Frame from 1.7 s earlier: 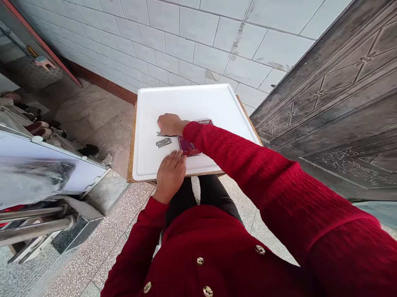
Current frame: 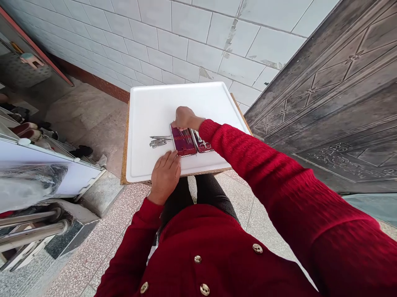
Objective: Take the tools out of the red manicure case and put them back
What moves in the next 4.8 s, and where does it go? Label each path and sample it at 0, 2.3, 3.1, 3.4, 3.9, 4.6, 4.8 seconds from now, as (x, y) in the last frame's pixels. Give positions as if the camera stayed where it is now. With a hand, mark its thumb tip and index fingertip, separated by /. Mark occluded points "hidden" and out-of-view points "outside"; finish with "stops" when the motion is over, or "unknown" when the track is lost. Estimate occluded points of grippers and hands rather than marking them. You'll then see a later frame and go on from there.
slim metal pick: hidden hidden hidden hidden (169, 125) (168, 123) (159, 127)

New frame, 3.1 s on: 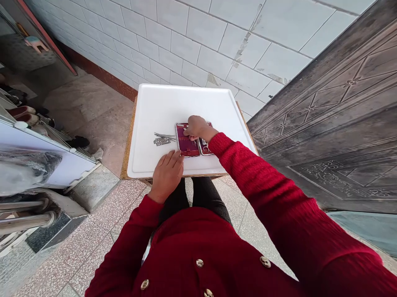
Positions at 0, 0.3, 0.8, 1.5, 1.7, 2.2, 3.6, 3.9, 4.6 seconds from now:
slim metal pick: hidden hidden (175, 124) (174, 122) (164, 125) (164, 132) stops
flat metal manicure stick: hidden hidden hidden hidden hidden hidden (185, 130) (179, 127) (164, 131)
right hand: (186, 135)/(186, 137) (185, 133)/(185, 137) (176, 127)/(177, 130) (178, 126)/(177, 126) (169, 128)/(167, 128) (188, 130)/(188, 131) (179, 125)/(181, 127) (174, 120)/(175, 120) (191, 127)/(189, 127)

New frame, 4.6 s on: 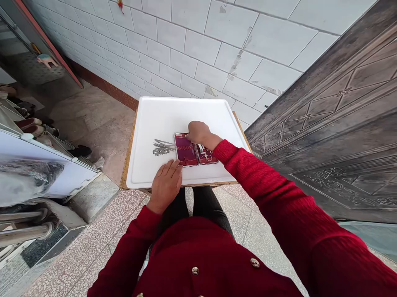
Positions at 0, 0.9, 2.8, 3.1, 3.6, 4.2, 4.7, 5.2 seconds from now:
left hand: (179, 174)/(185, 166) (180, 174)/(184, 166) (177, 173)/(183, 165) (178, 174)/(184, 165) (188, 124)/(188, 128) (186, 131)/(189, 136) stops

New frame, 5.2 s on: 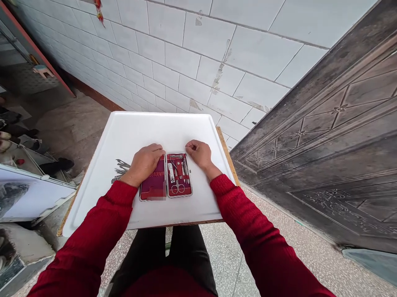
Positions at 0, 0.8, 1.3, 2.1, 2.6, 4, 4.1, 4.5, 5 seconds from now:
small nail clipper: (177, 156) (177, 156) (177, 156) (177, 156) (178, 156) (191, 149) stops
metal cuticle nipper: (176, 163) (176, 163) (176, 163) (176, 163) (176, 163) (193, 146) (193, 145) (192, 140) (187, 145)
right hand: (188, 149)/(186, 150) (188, 150)/(186, 151) (182, 152)/(185, 151) (178, 156)/(181, 155) (179, 156)/(181, 157) (196, 131)/(202, 142) (197, 131)/(202, 141) (199, 129)/(201, 139) (197, 144)/(200, 145)

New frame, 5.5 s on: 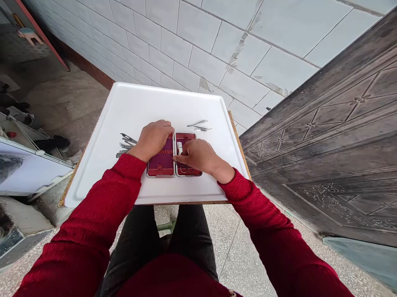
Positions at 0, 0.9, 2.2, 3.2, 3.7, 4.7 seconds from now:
large nail clipper: (179, 149) (201, 134) hidden (201, 137) stops
slender steel manicure tool: (196, 150) (196, 150) (198, 145) (198, 128) hidden hidden
right hand: (176, 158)/(188, 161) (206, 139)/(210, 143) (191, 136)/(197, 140) (200, 129)/(199, 133) (194, 143)/(196, 145) (192, 147)/(188, 146)

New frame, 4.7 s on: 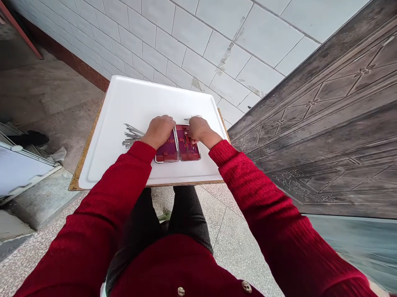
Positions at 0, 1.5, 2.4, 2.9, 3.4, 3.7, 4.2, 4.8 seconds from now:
narrow steel cuticle tool: (190, 139) (188, 120) stops
small metal scissors: (187, 148) (187, 148) (187, 148) (188, 149) (191, 152) (203, 133) (196, 121) (195, 120)
right hand: (189, 138)/(186, 137) (196, 118)/(193, 120) (194, 128)/(193, 131) (194, 152)/(191, 155) (198, 156)/(198, 159) (204, 139)/(204, 139) (199, 123)/(197, 124) (202, 128)/(198, 126)

